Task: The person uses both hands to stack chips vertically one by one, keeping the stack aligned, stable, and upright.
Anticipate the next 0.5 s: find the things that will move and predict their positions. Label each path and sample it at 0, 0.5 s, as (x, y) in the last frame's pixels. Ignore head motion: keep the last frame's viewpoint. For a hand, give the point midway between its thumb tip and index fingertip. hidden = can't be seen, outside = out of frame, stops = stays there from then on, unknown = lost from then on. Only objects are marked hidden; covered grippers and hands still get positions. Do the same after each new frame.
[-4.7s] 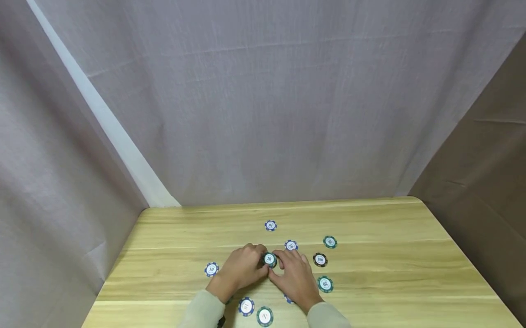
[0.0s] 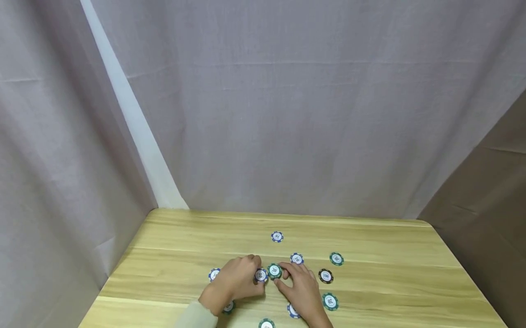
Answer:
blue poker chip: (261, 275) (271, 269)
left hand: (268, 276) (277, 269)

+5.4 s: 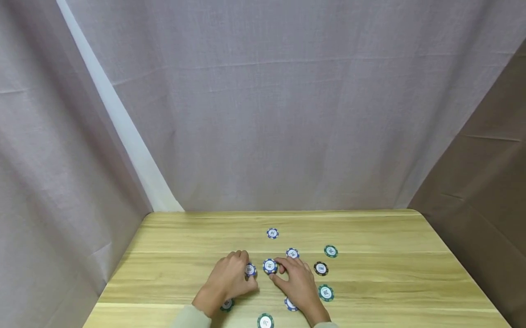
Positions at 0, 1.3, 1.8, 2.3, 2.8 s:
blue poker chip: (250, 271) (269, 264) stops
left hand: (258, 270) (277, 263) (275, 263) (252, 273) (241, 293)

